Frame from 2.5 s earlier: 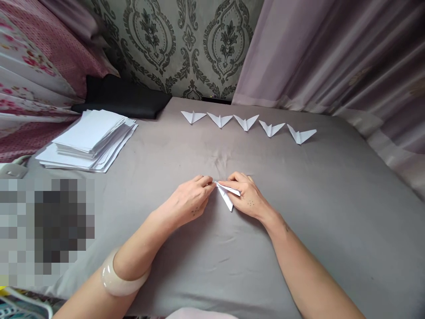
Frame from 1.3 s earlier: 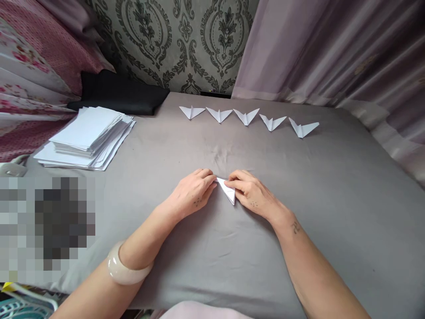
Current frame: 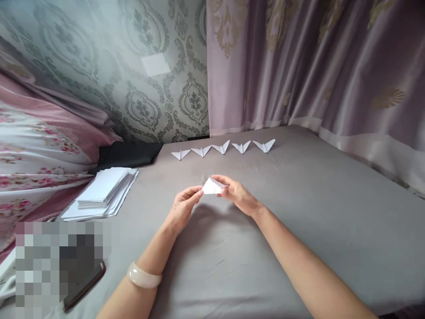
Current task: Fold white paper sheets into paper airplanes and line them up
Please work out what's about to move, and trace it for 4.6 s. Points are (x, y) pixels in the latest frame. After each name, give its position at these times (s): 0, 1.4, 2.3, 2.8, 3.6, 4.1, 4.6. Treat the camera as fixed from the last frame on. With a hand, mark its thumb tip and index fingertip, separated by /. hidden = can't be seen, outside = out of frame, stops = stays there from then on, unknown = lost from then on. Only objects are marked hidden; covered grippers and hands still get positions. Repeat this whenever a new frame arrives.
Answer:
white paper airplane: (212, 187) (218, 192) (217, 198) (220, 191) (212, 182) (219, 187) (211, 192)
left hand: (204, 192)/(204, 189) (216, 200)/(214, 205) (217, 201)/(215, 207) (217, 198)/(219, 204) (209, 191)/(208, 201) (213, 194)/(211, 197) (207, 193)/(207, 188)
right hand: (219, 188)/(212, 178) (209, 192)/(210, 195) (214, 187)/(214, 191) (219, 181)/(220, 184) (209, 184)/(212, 190) (215, 188)/(221, 198) (214, 192)/(213, 198)

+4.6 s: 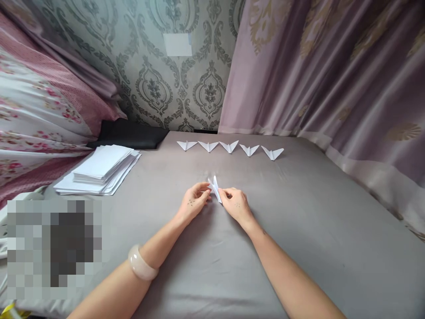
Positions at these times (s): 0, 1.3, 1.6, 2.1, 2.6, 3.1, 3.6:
left hand: (212, 190)/(211, 185) (215, 201)/(218, 197) (204, 195)/(213, 192) (188, 188)/(197, 185) (190, 190)/(198, 187) stops
right hand: (219, 190)/(216, 196) (221, 198)/(215, 197) (229, 193)/(220, 190) (231, 189)/(225, 187) (221, 192)/(219, 195) (216, 196)/(217, 198) (217, 196)/(216, 199)

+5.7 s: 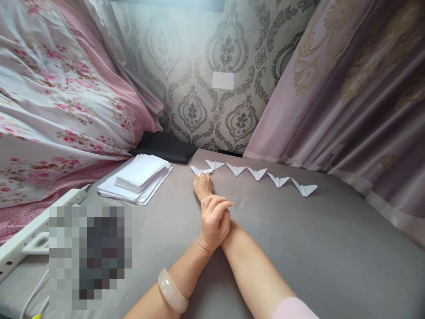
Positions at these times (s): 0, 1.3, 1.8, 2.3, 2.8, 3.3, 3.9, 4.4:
left hand: (222, 208)/(233, 207) (222, 206)/(233, 206) (225, 209)/(237, 210) (229, 216)/(239, 217) (205, 201)/(210, 200) (121, 173)/(124, 168) (144, 171)/(138, 177) (146, 180)/(137, 178)

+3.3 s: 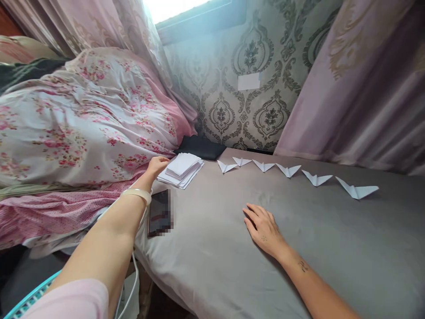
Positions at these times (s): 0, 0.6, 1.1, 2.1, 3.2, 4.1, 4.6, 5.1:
white square paper sheet: (183, 163) (182, 163) (183, 162) (180, 163) (265, 210) (275, 222) stops
left hand: (169, 164)/(171, 162) (183, 164)/(180, 169) (184, 171)/(179, 170) (179, 165)/(176, 166) (266, 235)/(270, 230) (251, 225)/(265, 224) (261, 225)/(259, 230) (262, 218)/(258, 228)
right hand: (248, 219)/(243, 211) (247, 218)/(243, 210) (247, 218)/(243, 210) (247, 218)/(243, 210) (283, 228)/(267, 217) (300, 245)/(278, 227) (290, 241)/(284, 241) (291, 227)/(293, 241)

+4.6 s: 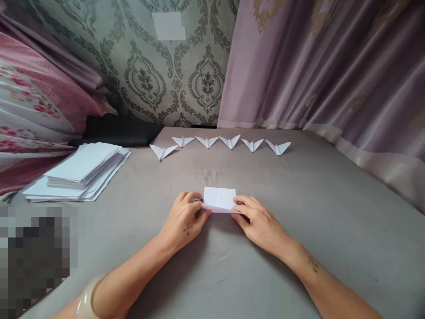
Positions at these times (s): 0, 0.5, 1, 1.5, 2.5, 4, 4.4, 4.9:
left hand: (208, 210)/(206, 215) (208, 201)/(206, 213) (209, 201)/(203, 212) (209, 199)/(202, 211) (209, 199)/(201, 209) (207, 207)/(215, 202) (206, 207)/(214, 202) (205, 201)/(206, 195)
right hand: (236, 214)/(232, 216) (236, 200)/(239, 213) (234, 201)/(240, 211) (234, 197)/(242, 209) (234, 198)/(241, 207) (216, 228)/(216, 208) (228, 226)/(230, 209) (250, 214)/(242, 217)

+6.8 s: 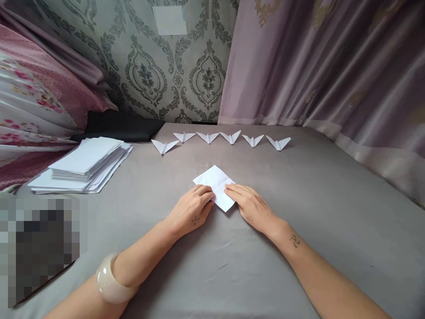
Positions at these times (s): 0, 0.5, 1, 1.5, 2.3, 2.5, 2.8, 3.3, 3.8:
left hand: (212, 202)/(217, 200) (211, 197)/(210, 201) (209, 195)/(208, 199) (204, 197)/(209, 198) (208, 194)/(208, 199) (207, 194)/(206, 195) (203, 194)/(204, 192) (209, 190)/(222, 193) (208, 191)/(221, 190)
right hand: (240, 198)/(223, 192) (229, 192)/(230, 201) (229, 185)/(233, 193) stops

